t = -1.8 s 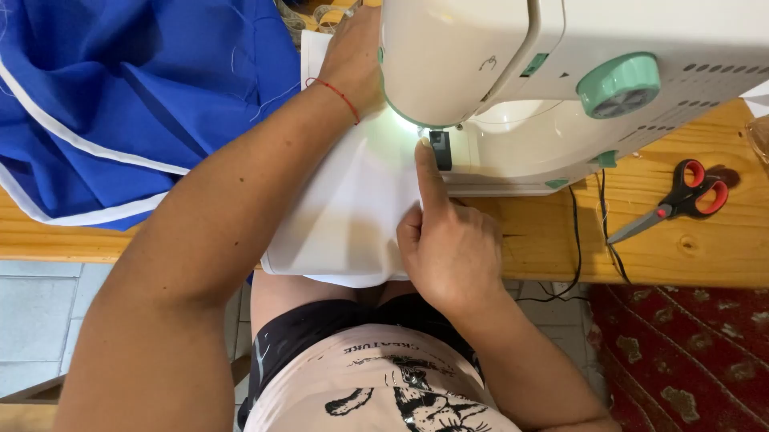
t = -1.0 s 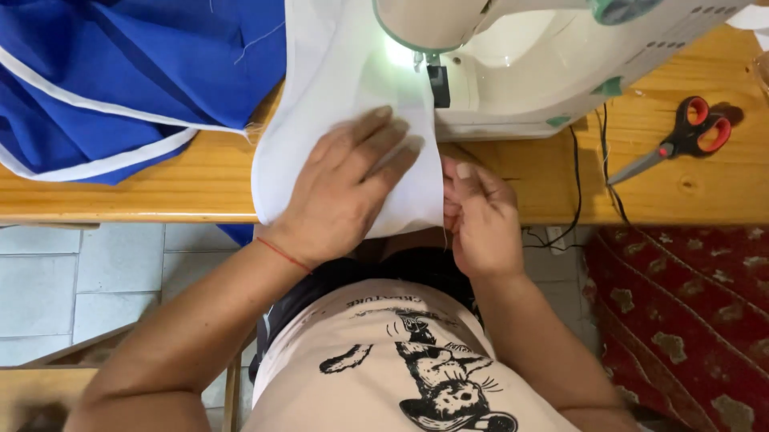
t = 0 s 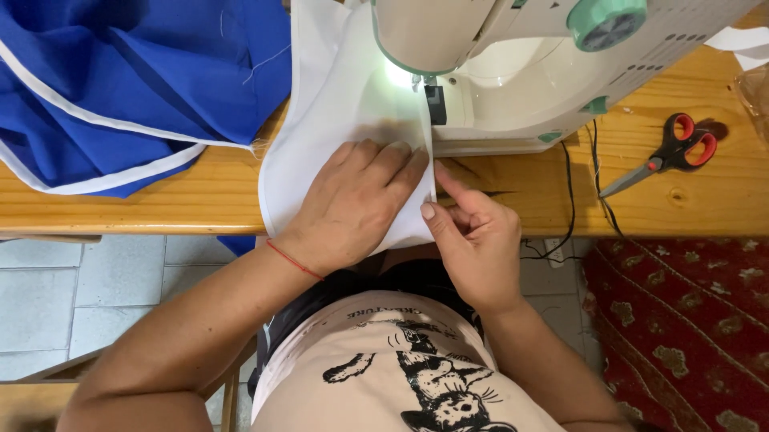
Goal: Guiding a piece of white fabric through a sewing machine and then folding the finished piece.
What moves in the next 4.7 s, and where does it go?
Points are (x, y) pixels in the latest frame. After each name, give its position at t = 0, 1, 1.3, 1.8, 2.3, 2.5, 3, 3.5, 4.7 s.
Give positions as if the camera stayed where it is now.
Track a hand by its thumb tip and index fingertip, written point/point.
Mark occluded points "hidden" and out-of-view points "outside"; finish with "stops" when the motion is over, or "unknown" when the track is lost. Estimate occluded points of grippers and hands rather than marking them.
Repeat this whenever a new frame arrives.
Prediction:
white fabric piece: (346, 118) (344, 116) (343, 119) (343, 116) (343, 119) (358, 187) (356, 181) (355, 190) (353, 151)
left hand: (406, 189)/(422, 152) (395, 173)/(424, 146) (418, 147)/(423, 152) (414, 137)/(420, 145) (409, 166)/(397, 169) (409, 115)/(424, 110) (405, 104)/(396, 124) (403, 121)/(410, 127) (360, 45)/(379, 43)
right hand: (425, 208)/(438, 166) (415, 205)/(428, 145) (409, 210)/(424, 163) (414, 206)/(434, 143) (427, 210)/(437, 139) (431, 212)/(438, 146) (429, 205)/(441, 145) (424, 210)/(427, 148) (431, 214)/(420, 141)

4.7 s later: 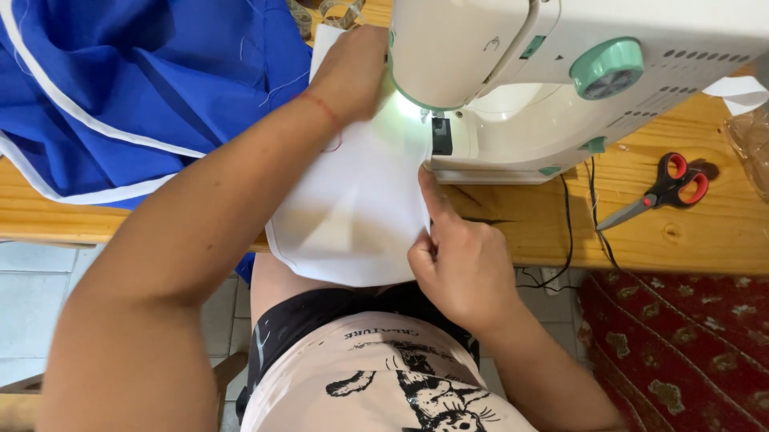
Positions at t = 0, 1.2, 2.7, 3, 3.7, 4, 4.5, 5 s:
white fabric piece: (358, 174) (364, 200) (356, 201) (355, 200) (354, 197) (355, 201) (353, 177) (359, 176)
left hand: (369, 75)/(387, 74) (422, 136)/(405, 153) (380, 199)/(426, 146) (379, 196)/(427, 143) (388, 196)/(412, 138) (386, 209)/(422, 146) (379, 110)/(383, 122) (376, 75)/(384, 62)
right hand: (431, 239)/(423, 168) (442, 234)/(449, 172) (435, 233)/(429, 174) (434, 233)/(428, 171) (424, 229)/(435, 173) (428, 229)/(433, 169) (429, 234)/(425, 163) (430, 233)/(426, 164)

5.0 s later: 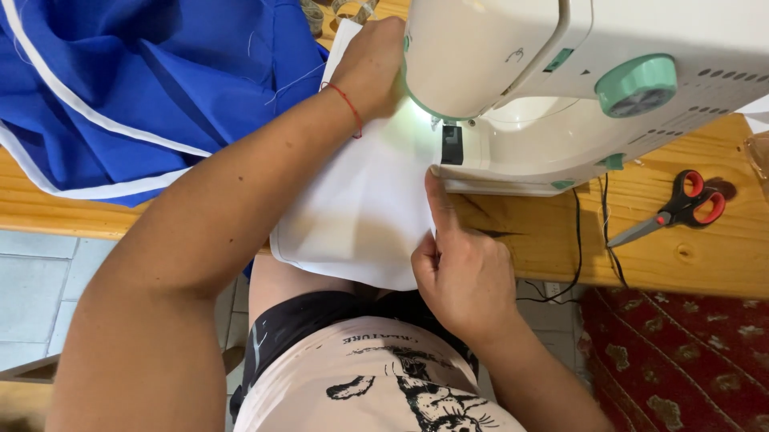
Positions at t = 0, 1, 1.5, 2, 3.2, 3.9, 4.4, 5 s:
white fabric piece: (364, 180) (366, 181) (365, 178) (363, 175) (359, 205) (359, 188) (361, 178) (359, 177)
left hand: (386, 77)/(395, 64) (386, 64)/(407, 46) (395, 48)/(415, 25) (386, 56)/(387, 60) (431, 135)/(431, 151) (391, 110)/(376, 121) (391, 73)/(401, 52) (387, 68)/(397, 63)
right hand: (434, 243)/(434, 172) (435, 234)/(438, 160) (436, 228)/(435, 154) (428, 218)/(440, 151) (420, 217)/(461, 161) (431, 225)/(440, 155) (439, 224)/(439, 151) (437, 215)/(437, 145)

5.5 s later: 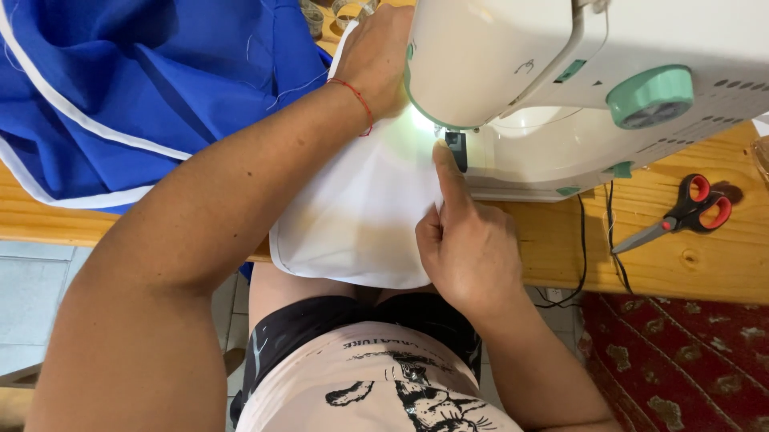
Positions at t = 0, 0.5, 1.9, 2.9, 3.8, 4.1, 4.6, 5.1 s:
white fabric piece: (363, 180) (364, 181) (365, 210) (364, 235) (363, 228) (360, 221) (359, 215) (361, 221)
left hand: (388, 73)/(405, 56) (385, 50)/(419, 18) (421, 141)/(414, 159) (443, 180)/(430, 179) (430, 215)/(428, 173) (414, 209)/(416, 174) (410, 207)/(430, 159) (403, 207)/(437, 172)
right hand: (439, 216)/(444, 148) (429, 199)/(449, 144) (451, 247)/(436, 229) (427, 252)/(431, 218) (439, 258)/(456, 184) (430, 258)/(439, 181) (429, 258)/(451, 170) (436, 266)/(449, 166)

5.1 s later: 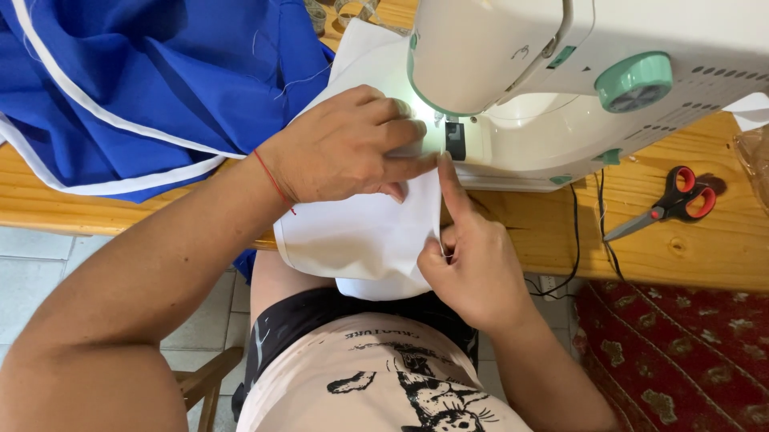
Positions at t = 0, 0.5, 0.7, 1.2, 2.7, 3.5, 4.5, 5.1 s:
white fabric piece: (363, 206) (365, 179) (366, 178) (368, 180) (368, 182) (368, 181) (367, 198) (372, 215)
left hand: (403, 194)/(436, 158) (393, 64)/(384, 75) (395, 69)/(394, 74) (405, 77)/(412, 60) (391, 57)/(414, 21) (393, 53)/(401, 30) (427, 141)/(440, 145) (452, 164)/(434, 171)
right hand: (435, 249)/(447, 152) (429, 245)/(437, 162) (437, 245)/(439, 163) (440, 245)/(440, 165) (432, 225)/(441, 148) (434, 214)/(441, 141) (450, 229)/(462, 269) (433, 237)/(435, 231)

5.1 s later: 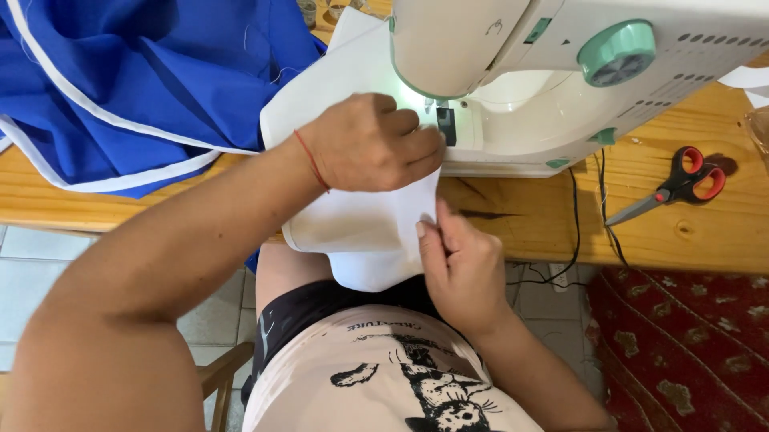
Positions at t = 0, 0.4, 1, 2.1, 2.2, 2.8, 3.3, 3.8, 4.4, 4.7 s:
white fabric piece: (363, 202) (361, 206) (364, 198) (371, 174) (370, 175) (369, 174) (367, 172) (370, 173) (365, 168) (364, 166)
left hand: (440, 147)/(423, 155) (424, 150)/(423, 150) (426, 138)/(422, 149) (393, 63)/(402, 52) (394, 63)/(401, 51) (409, 55)/(410, 25) (390, 58)/(396, 30) (357, 107)/(366, 89) (379, 46)/(402, 20) (378, 39)/(406, 15)
right hand: (424, 222)/(427, 216) (434, 228)/(432, 194) (444, 229)/(441, 192) (434, 239)/(437, 177) (434, 237)/(433, 176) (435, 240)/(430, 172) (436, 230)/(430, 163) (439, 224)/(434, 158) (436, 216)/(432, 150) (434, 209)/(432, 144)

